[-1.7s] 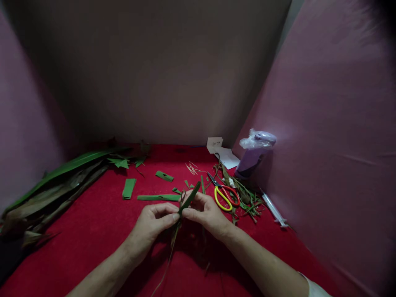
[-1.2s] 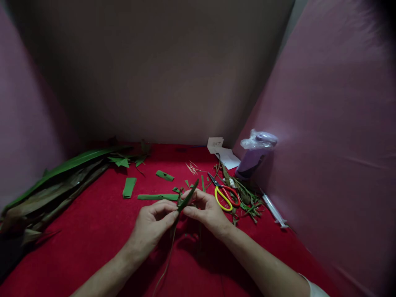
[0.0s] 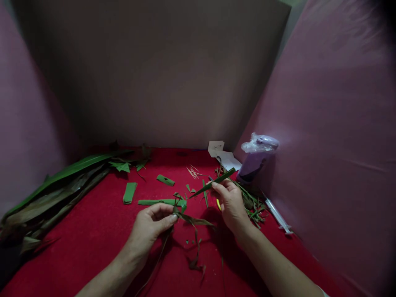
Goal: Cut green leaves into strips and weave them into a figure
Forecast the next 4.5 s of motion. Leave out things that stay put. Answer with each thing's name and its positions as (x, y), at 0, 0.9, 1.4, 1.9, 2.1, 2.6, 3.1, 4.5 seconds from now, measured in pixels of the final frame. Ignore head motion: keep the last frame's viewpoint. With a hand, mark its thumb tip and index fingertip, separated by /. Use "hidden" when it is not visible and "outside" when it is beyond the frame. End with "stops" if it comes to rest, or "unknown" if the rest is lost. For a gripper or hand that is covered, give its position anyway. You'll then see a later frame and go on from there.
woven leaf figure with trailing strips: (178, 214) (182, 213) (183, 217) (186, 220) (185, 220) (182, 217) stops
tapered green leaf strip: (213, 182) (197, 202) (195, 192) (171, 208) (169, 211) (164, 211) (164, 213) (162, 215)
left hand: (180, 216)/(175, 212) (181, 215)/(179, 214) (182, 216)/(181, 216) (187, 222)/(185, 216) (186, 221)/(181, 213) (179, 215)/(179, 210) (182, 220)/(182, 213) (182, 216)/(181, 213)
right hand: (211, 183)/(215, 185) (187, 208)/(189, 206) (195, 199)/(197, 202) (190, 211)/(185, 215) (190, 215)/(186, 218) (189, 215)/(187, 216) (189, 214)/(188, 216) (190, 215)/(185, 218)

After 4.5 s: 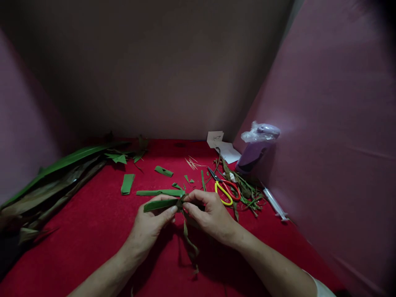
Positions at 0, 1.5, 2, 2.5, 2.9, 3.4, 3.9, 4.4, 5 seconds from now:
tapered green leaf strip: (160, 205) (160, 210) (160, 206) (154, 202) (158, 206) (160, 207) (160, 206) (175, 203) hidden
left hand: (179, 206)/(178, 203) (179, 208)/(178, 201) (172, 206)/(175, 206) (171, 197)/(173, 203) (174, 202)/(178, 216) (175, 202)/(177, 223) (175, 202)/(179, 220) (171, 199)/(174, 193) (177, 204)/(177, 207)
right hand: (187, 205)/(183, 208) (182, 208)/(171, 214) (185, 207)/(174, 204) (187, 202)/(186, 204) (182, 203)/(184, 205) (181, 203)/(183, 204) (179, 201)/(183, 205) (186, 203)/(190, 205) (179, 208)/(181, 211)

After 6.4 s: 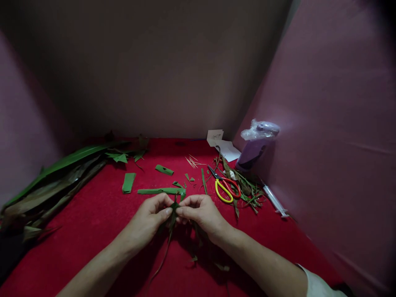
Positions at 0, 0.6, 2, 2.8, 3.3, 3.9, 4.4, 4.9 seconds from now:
woven leaf figure with trailing strips: (174, 209) (175, 209) (178, 208) (179, 206) (179, 206) (178, 208) (180, 206) (184, 214)
left hand: (178, 209)/(173, 210) (180, 209)/(177, 212) (180, 205)/(176, 210) (180, 203)/(177, 208) (178, 206)/(180, 206) (170, 211)/(176, 197) (183, 209)/(183, 206) (185, 214)/(186, 219)
right hand: (175, 210)/(179, 212) (177, 205)/(181, 211) (179, 205)/(186, 212) (184, 194)/(184, 208) (181, 204)/(181, 207) (182, 209)/(179, 207) (184, 208)/(184, 213) (185, 199)/(187, 205)

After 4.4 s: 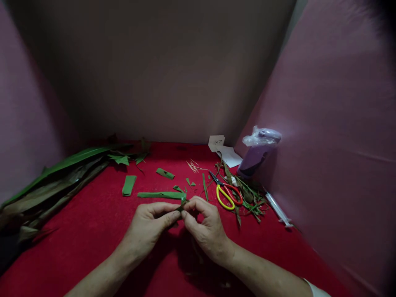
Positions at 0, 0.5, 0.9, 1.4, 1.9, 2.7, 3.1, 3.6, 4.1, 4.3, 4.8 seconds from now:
woven leaf figure with trailing strips: (181, 210) (184, 220) (184, 221) (186, 228) (188, 231) (188, 230) (189, 231) (190, 231) (188, 228) (186, 223) (186, 224)
left hand: (184, 213)/(184, 211) (186, 219)/(186, 224) (186, 220)/(186, 225) (188, 227)/(183, 236) (190, 229)/(186, 236) (190, 229)/(186, 236) (191, 230)/(186, 236) (192, 229)/(188, 236) (190, 226)/(186, 234) (187, 221)/(186, 230) (190, 224)/(185, 232)
right hand: (185, 213)/(185, 218) (186, 203)/(188, 210) (191, 202)/(184, 207) (188, 213)/(187, 204) (188, 207)/(191, 210) (186, 208)/(189, 214) (187, 209)/(189, 215) (187, 210)/(188, 215) (190, 203)/(185, 209) (192, 203)/(184, 202) (187, 214)/(184, 203)

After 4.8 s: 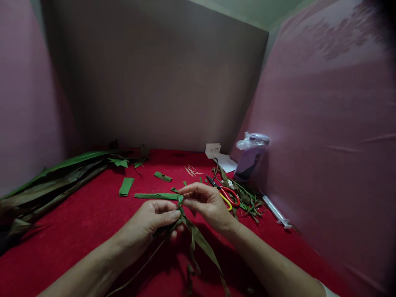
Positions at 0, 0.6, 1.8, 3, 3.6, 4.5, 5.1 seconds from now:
woven leaf figure with trailing strips: (182, 213) (175, 204) (175, 206) (177, 206) (175, 206) (175, 210) (175, 211)
left hand: (186, 213)/(181, 221) (176, 202)/(176, 205) (176, 203)/(176, 205) (180, 207)/(179, 208) (178, 206)/(175, 208) (178, 210)/(173, 213) (177, 211)/(173, 216)
right hand: (183, 202)/(180, 194) (187, 196)/(189, 208) (181, 210)/(180, 215) (183, 205)/(180, 205) (183, 204)/(181, 200) (194, 196)/(188, 189) (188, 201)/(184, 203)

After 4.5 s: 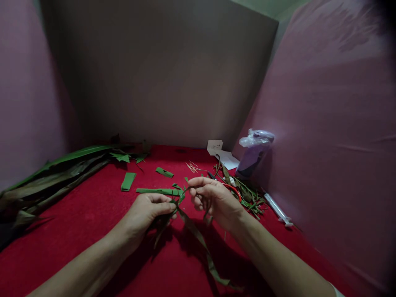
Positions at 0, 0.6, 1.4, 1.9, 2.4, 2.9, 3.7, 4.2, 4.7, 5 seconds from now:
left hand: (180, 206)/(175, 208) (179, 207)/(175, 212) (182, 210)/(177, 218) (182, 208)/(178, 215) stops
right hand: (196, 192)/(190, 184) (189, 197)/(186, 199) (198, 194)/(190, 197) (202, 193)/(186, 194) (191, 202)/(185, 189) (190, 197)/(188, 199) (188, 203)/(183, 206) (186, 204)/(180, 206) (185, 203)/(181, 207) (180, 208)/(181, 209)

